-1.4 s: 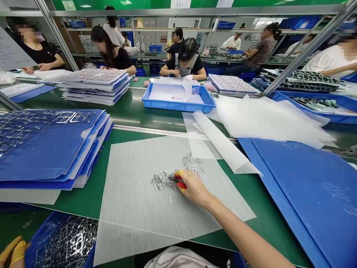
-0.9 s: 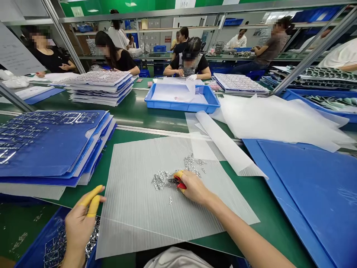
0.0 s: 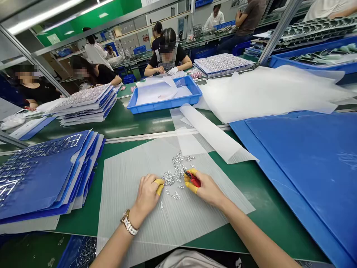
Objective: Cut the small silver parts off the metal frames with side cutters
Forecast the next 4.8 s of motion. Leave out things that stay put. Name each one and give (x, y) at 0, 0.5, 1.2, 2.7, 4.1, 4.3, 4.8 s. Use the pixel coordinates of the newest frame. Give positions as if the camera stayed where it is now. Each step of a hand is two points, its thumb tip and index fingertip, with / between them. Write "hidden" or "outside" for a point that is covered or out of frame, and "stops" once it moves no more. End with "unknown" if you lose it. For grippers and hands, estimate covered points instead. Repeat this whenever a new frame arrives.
red-handled side cutters: (193, 179) (191, 180) (177, 174) (187, 182) (178, 177) stops
small silver part: hidden (157, 176) (157, 175) hidden (167, 176) (167, 177) (167, 179)
left hand: (161, 184)/(165, 183) (157, 176)/(156, 173) (156, 177)/(157, 174) (157, 183)/(158, 185) (167, 177)/(167, 174) (168, 178)/(167, 175) (167, 180)/(168, 179)
right hand: (187, 182)/(185, 177) (185, 183)/(184, 178) (170, 177)/(170, 172) (182, 185)/(180, 178) (166, 179)/(170, 177) stops

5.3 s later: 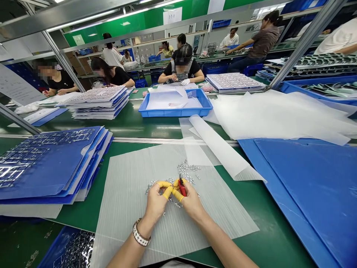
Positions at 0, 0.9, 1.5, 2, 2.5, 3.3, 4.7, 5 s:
red-handled side cutters: (182, 188) (189, 190) (186, 193) (185, 195) (185, 195) (183, 190) (183, 187) (191, 191)
left hand: (172, 187)/(172, 186) (157, 196)/(156, 193) (156, 191)/(157, 192) (156, 189)/(157, 189) (159, 183)/(158, 181) (161, 186)/(163, 182) (165, 185)/(167, 186) (147, 187)/(149, 186)
right hand: (172, 189)/(175, 186) (185, 192)/(185, 187) (182, 194)/(182, 189) (181, 196)/(180, 192) (181, 196)/(181, 191) (178, 191)/(177, 184) (175, 186)/(175, 182) (188, 191)/(186, 184)

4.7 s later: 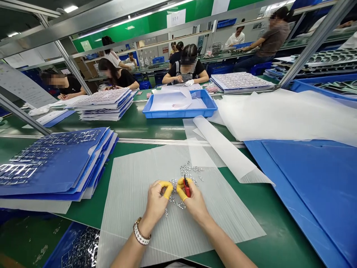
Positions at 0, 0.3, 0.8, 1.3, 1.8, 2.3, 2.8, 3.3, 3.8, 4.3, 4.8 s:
red-handled side cutters: (187, 188) (195, 192) (220, 208) (212, 214) (210, 215) (208, 214) (198, 203) (192, 202) (190, 202) (193, 201) (208, 201)
small silver part: hidden hidden hidden hidden hidden (160, 189) (172, 191) (177, 195) (176, 196) (175, 194) (152, 182)
left hand: (169, 186)/(171, 186) (151, 187)/(153, 186) (161, 194)/(161, 193) (161, 193)/(163, 191) (160, 192)/(162, 191) (158, 189)/(159, 190) (170, 192)/(170, 191) (174, 196)/(177, 195) (174, 196)/(177, 195) (173, 195)/(175, 194) (152, 183)/(154, 182)
right hand: (179, 187)/(179, 183) (192, 192)/(190, 185) (212, 205)/(210, 192) (205, 212)/(205, 193) (204, 213)/(204, 194) (203, 213)/(203, 194) (198, 203)/(192, 191) (194, 202)/(186, 193) (193, 203)/(185, 194) (195, 202)/(188, 194) (205, 200)/(202, 189)

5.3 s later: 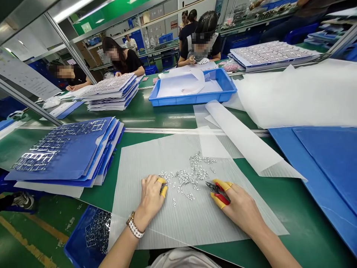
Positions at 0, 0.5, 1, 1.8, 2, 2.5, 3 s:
red-handled side cutters: (219, 194) (219, 194) (209, 190) (198, 186) (198, 186) (193, 224) (184, 212)
translucent white foam work sheet: (185, 194) (185, 194) (185, 194) (185, 194) (185, 194) (185, 194) (194, 195)
small silver part: hidden (168, 181) (175, 181) (188, 182) (187, 183) hidden hidden
left hand: (164, 186)/(167, 183) (166, 182)/(167, 181) (172, 183)/(174, 181) (185, 185)/(186, 182) (184, 185)/(185, 182) (129, 182)/(125, 176) (143, 161)/(144, 161)
right hand: (216, 193)/(214, 181) (216, 192)/(213, 181) (200, 189)/(199, 180) (192, 186)/(192, 175) (190, 184)/(191, 175) (197, 225)/(187, 208) (195, 215)/(188, 212)

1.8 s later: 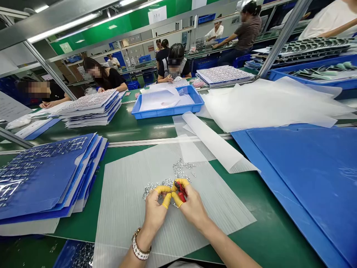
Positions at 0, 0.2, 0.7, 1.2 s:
red-handled side cutters: (181, 192) (181, 192) (181, 233) (172, 222)
translucent white foam work sheet: (165, 203) (165, 203) (165, 203) (174, 201)
left hand: (169, 194)/(171, 190) (169, 193)/(170, 191) (115, 202)/(110, 196) (128, 176)/(129, 176)
right hand: (175, 193)/(175, 183) (174, 192)/(174, 182) (185, 233)/(173, 218) (182, 223)/(175, 221)

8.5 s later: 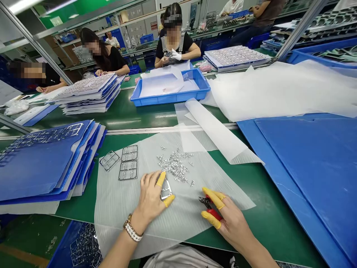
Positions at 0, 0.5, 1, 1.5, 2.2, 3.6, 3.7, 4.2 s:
red-handled side cutters: (211, 207) (209, 200) (175, 179) (168, 179) (167, 181) (170, 174) (169, 173) (167, 172)
silver metal frame with small parts: (165, 188) (149, 175) (158, 173) (158, 174) (157, 174) (157, 177) stops
left hand: (172, 194)/(168, 172) (134, 164)/(148, 152) (141, 163)/(154, 154) (140, 162)/(156, 154) (138, 163)/(155, 157) (139, 162)/(158, 157) stops
right hand: (206, 210)/(205, 189) (205, 202)/(200, 184) (166, 180)/(169, 175) (163, 179)/(164, 171) (168, 182)/(169, 179) (171, 176)/(175, 173) (171, 174)/(174, 171) (168, 174)/(172, 169)

